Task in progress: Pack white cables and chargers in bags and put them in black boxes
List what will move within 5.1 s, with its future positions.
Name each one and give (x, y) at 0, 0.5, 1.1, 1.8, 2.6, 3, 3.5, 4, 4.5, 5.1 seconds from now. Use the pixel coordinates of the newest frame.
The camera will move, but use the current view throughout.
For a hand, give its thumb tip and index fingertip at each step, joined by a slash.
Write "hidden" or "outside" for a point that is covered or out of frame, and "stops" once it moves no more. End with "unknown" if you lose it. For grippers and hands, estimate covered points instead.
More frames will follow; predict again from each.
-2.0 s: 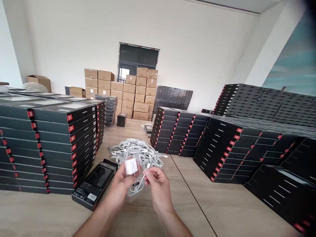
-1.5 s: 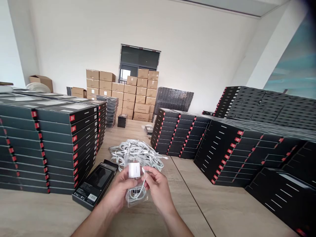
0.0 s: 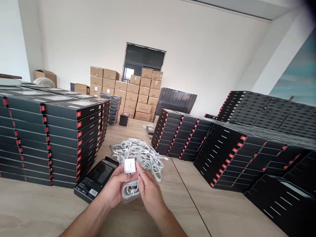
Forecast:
clear plastic tray with white charger and cable: (130, 178) (130, 177) (136, 195) (146, 166) (147, 162) (145, 165) (143, 167) (153, 167) (145, 175) (143, 175)
black retail box with window: (96, 180) (96, 180) (96, 180) (106, 197) (114, 181) (115, 177) (125, 183) (143, 182) (142, 188) (140, 184)
left hand: (132, 179)/(134, 161) (129, 176)/(132, 155) (135, 189)/(144, 175) (117, 190)/(117, 173) (122, 187)/(129, 159) (122, 184)/(132, 156) (123, 193)/(134, 158) (144, 200)/(134, 155) (137, 177)/(127, 145) (133, 174)/(137, 157)
right hand: (140, 177)/(136, 162) (136, 184)/(135, 168) (151, 170)/(147, 163) (161, 166)/(160, 161) (162, 165)/(163, 158) (162, 166)/(161, 157) (165, 165)/(157, 162) (164, 168)/(159, 164) (155, 169)/(149, 165) (157, 166)/(153, 162)

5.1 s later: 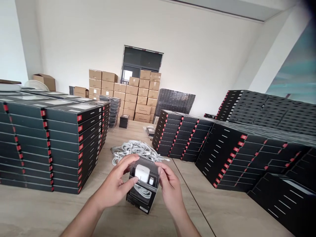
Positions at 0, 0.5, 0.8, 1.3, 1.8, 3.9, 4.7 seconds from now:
clear plastic tray with white charger and cable: (145, 177) (141, 190) (141, 189) (142, 192) (143, 185) hidden hidden
black retail box with window: (298, 187) (298, 187) (298, 187) (298, 187) (298, 187) (298, 187) outside
left hand: (135, 177)/(139, 159) (135, 180)/(144, 176) (135, 177)/(135, 173) (135, 175)/(140, 173) (135, 177)/(139, 163) unknown
right hand: (159, 167)/(154, 163) (161, 172)/(159, 170) (155, 177)/(152, 175) (155, 178)/(151, 175) (155, 176)/(151, 173) (141, 188)/(136, 190) (290, 197)/(279, 181)

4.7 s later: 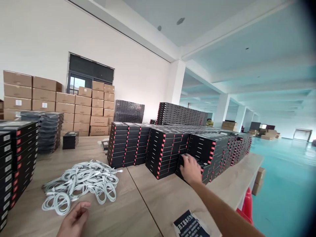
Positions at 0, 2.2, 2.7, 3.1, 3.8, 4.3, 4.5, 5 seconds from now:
black retail box with window: (196, 162) hidden (92, 221) (80, 225) (67, 198) (65, 223) (73, 223) (61, 225)
short stack of black boxes: (195, 174) (191, 175) (178, 182) (162, 190) stops
clear plastic tray with white charger: hidden hidden (91, 215) (74, 216) hidden hidden hidden hidden
right hand: (184, 166)/(181, 157) (192, 185)/(201, 180) unknown

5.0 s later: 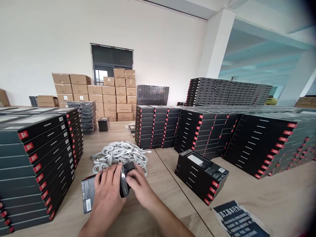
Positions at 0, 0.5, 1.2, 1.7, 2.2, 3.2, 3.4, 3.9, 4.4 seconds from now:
black retail box with window: (106, 188) (83, 199) stops
coiled white cable: hidden hidden (140, 168) (126, 175) (125, 176) (125, 179) (126, 177) stops
left hand: (118, 185)/(121, 164) (102, 188)/(97, 168) (128, 190)/(130, 190) (124, 174)/(125, 178) (126, 176)/(127, 178) (123, 175)/(126, 176) (121, 174)/(125, 176) (124, 174)/(125, 180) (123, 181)/(124, 180)

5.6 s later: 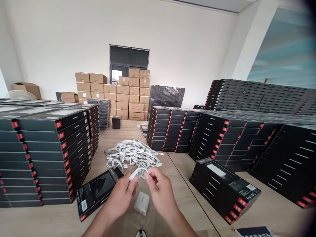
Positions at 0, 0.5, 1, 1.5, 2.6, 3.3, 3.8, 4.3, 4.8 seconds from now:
clear plastic tray with white charger: (142, 213) (142, 213) (142, 213) (146, 209) (133, 167) (134, 170) (131, 167) (127, 167) (128, 168)
coiled white cable: (139, 173) (139, 176) (148, 179) (169, 180) (140, 176) (138, 181) (135, 177) (131, 177) (132, 178)
left hand: (138, 177)/(138, 186) (142, 179)/(141, 182) (148, 181)/(147, 186) (130, 210)/(129, 211) (137, 173)/(133, 170) (139, 175)/(135, 173) (137, 178)/(131, 170) (132, 174)/(126, 169) (136, 176)/(128, 172)
right hand: (146, 173)/(146, 179) (142, 173)/(140, 179) (153, 165)/(150, 163) (175, 158)/(172, 172) (147, 170)/(144, 160) (142, 177)/(141, 166) (144, 173)/(142, 171) (138, 182)/(135, 187) (133, 188)/(130, 192)

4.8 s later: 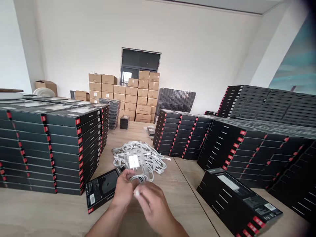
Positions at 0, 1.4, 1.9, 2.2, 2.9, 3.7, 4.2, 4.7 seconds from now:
clear plastic tray with white charger: (136, 169) (143, 179) (141, 181) (142, 184) (139, 186) (133, 179) (134, 170) (129, 168)
coiled white cable: (139, 179) (148, 189) (145, 192) (145, 194) (142, 198) (137, 190) (140, 179) (135, 177)
left hand: (142, 178)/(135, 173) (147, 178)/(145, 166) (144, 178)/(140, 162) (143, 181)/(142, 165) (144, 183)/(141, 168) (136, 175)/(135, 165) (138, 172)/(135, 160) (134, 170)/(131, 158)
right hand: (140, 188)/(137, 192) (154, 171)/(155, 173) (154, 173)/(156, 161) (152, 172)/(149, 166) (147, 179)/(141, 172) (143, 176)/(140, 163) (149, 174)/(145, 166) (140, 178)/(138, 168)

